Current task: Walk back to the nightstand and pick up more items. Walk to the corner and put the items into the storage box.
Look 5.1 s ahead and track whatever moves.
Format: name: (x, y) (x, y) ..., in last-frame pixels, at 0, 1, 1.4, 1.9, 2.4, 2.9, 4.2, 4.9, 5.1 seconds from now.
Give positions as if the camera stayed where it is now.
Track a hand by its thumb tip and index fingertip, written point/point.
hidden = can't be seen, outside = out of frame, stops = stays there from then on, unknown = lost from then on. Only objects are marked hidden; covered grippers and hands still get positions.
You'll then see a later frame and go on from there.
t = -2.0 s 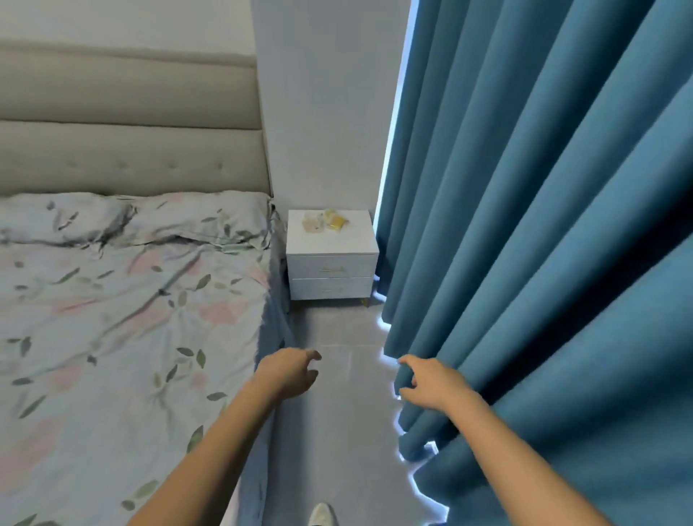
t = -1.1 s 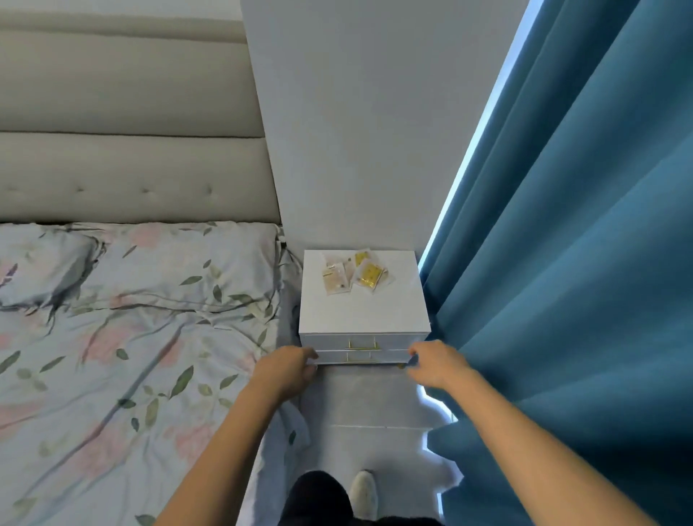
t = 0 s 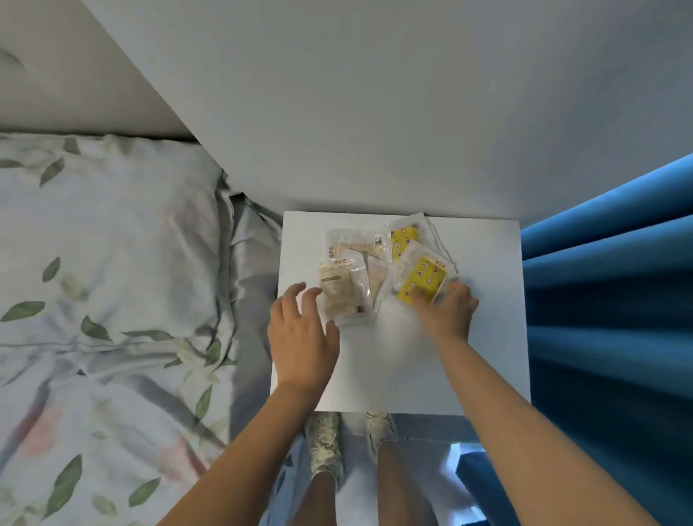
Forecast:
yellow-label packets: (421, 277) (413, 254) (401, 252) (440, 273) (432, 286) outside hidden hidden hidden
beige-label packets: (343, 289) (353, 281) (364, 279) (362, 280) (354, 299) outside hidden hidden hidden
left hand: (331, 325)/(317, 297) (357, 292)/(336, 289) (376, 301)/(349, 274) (377, 304)/(359, 297) (360, 297)/(354, 294) outside unknown
right hand: (408, 292)/(443, 287) (395, 254)/(411, 241) (393, 264)/(405, 260) (423, 272)/(463, 234) (414, 286)/(420, 270) outside unknown

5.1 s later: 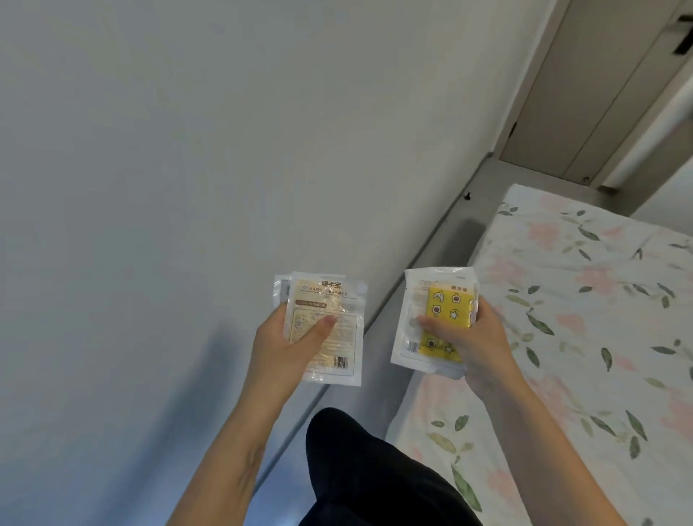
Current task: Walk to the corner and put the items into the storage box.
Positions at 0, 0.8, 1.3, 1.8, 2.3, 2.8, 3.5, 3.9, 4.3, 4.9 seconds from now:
yellow-label packets: (439, 321) (515, 162) (548, 105) (550, 51) (564, 44) (598, 28) (681, 29) outside outside outside
beige-label packets: (324, 328) (459, 129) (495, 76) (508, 47) (523, 30) (568, 15) (659, 3) outside outside outside
left hand: (332, 315)/(325, 303) (463, 125)/(461, 123) (498, 73)/(497, 72) (510, 48)/(511, 43) (525, 30)/(525, 27) (570, 16)/(570, 13) (661, 7)/(664, 5) outside outside outside
right hand: (415, 321)/(437, 296) (503, 151)/(521, 146) (539, 94)/(554, 92) (542, 41)/(556, 37) (557, 33)/(568, 34) (593, 18)/(603, 19) (675, 22)/(686, 26) outside outside outside

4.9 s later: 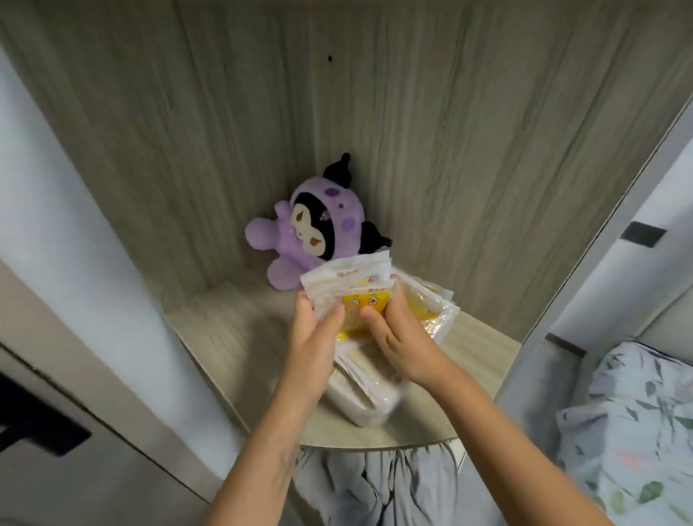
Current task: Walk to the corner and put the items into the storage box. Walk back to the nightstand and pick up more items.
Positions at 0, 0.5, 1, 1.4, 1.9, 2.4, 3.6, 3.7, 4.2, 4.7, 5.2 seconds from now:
yellow-label packets: (357, 295) (384, 265) (403, 304) (404, 302) (405, 301) (396, 297) hidden hidden hidden hidden hidden
beige-label packets: (323, 289) (338, 264) (377, 352) (373, 357) (376, 353) (376, 353) hidden hidden hidden hidden hidden
left hand: (340, 304)/(340, 280) (372, 299)/(330, 257) (363, 360)/(374, 346) (358, 363)/(369, 345) (363, 344)/(365, 308) (362, 351)/(362, 310) unknown
right hand: (357, 301)/(356, 280) (379, 269)/(377, 256) (399, 303)/(407, 293) (405, 302)/(414, 287) (419, 310)/(426, 288) (424, 325)/(413, 305) unknown

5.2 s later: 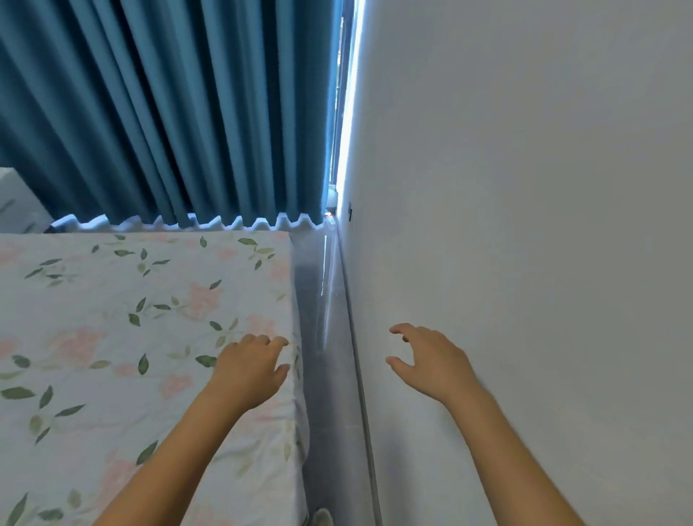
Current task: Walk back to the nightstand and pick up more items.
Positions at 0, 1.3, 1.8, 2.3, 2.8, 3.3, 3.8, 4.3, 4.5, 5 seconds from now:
left hand: (290, 354)/(287, 330) (281, 129)/(278, 128) (249, 94)/(247, 97) (191, 81)/(187, 85) (93, 91)/(89, 100) outside outside outside outside outside
right hand: (386, 349)/(388, 320) (322, 127)/(321, 123) (282, 89)/(279, 86) (214, 74)/(208, 72) (113, 74)/(105, 76) (16, 85)/(9, 88) outside outside outside outside

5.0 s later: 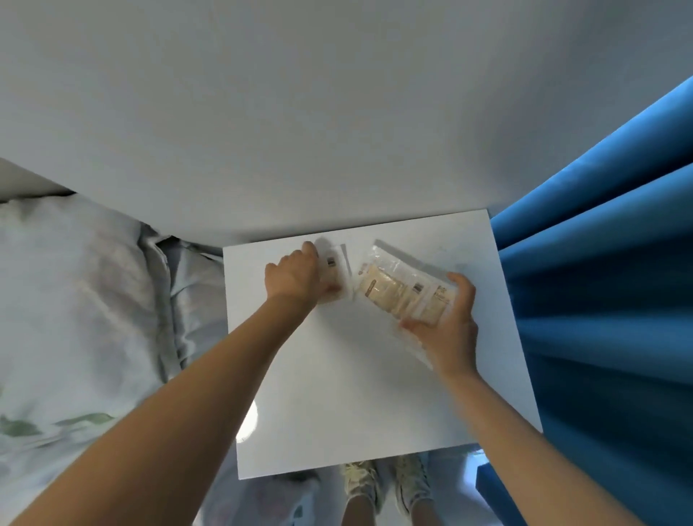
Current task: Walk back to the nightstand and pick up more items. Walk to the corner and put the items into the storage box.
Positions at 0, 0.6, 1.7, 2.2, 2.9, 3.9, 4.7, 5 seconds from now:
clear packet with beige label: (328, 273) (325, 299) outside outside hidden hidden hidden hidden
pair of beige-label packets: (402, 290) (393, 297) (382, 445) outside hidden hidden hidden hidden
left hand: (332, 273)/(307, 258) (336, 286)/(309, 288) (220, 508)/(185, 497) outside unknown
right hand: (401, 322)/(447, 277) (394, 305)/(406, 298) (367, 462)/(375, 427) outside unknown

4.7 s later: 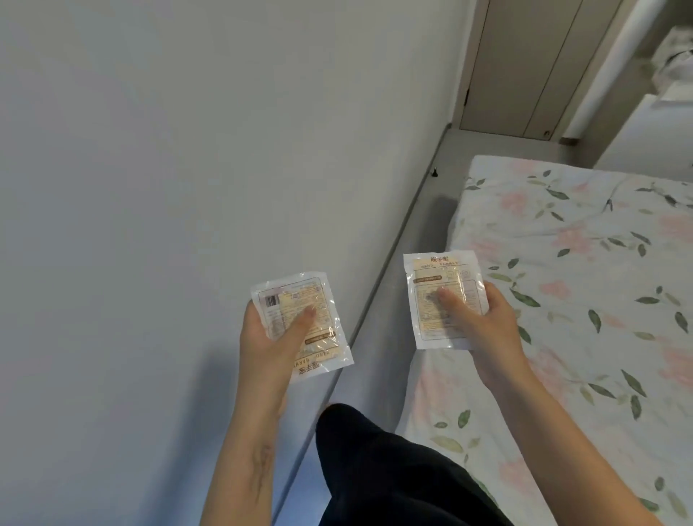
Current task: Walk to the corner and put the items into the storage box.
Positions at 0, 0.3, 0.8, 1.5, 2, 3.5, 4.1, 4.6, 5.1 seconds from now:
clear packet with beige label: (303, 325) (338, 232) (422, 62) (453, 4) outside outside outside outside outside
pair of beige-label packets: (446, 299) (439, 227) (509, 92) (515, 13) outside outside outside outside outside
left hand: (311, 307)/(291, 290) (347, 217)/(334, 204) (431, 51)/(422, 43) outside outside outside outside outside outside
right hand: (436, 289)/(447, 279) (434, 215)/(444, 211) (504, 81)/(513, 82) (512, 9)/(517, 7) outside outside outside outside outside

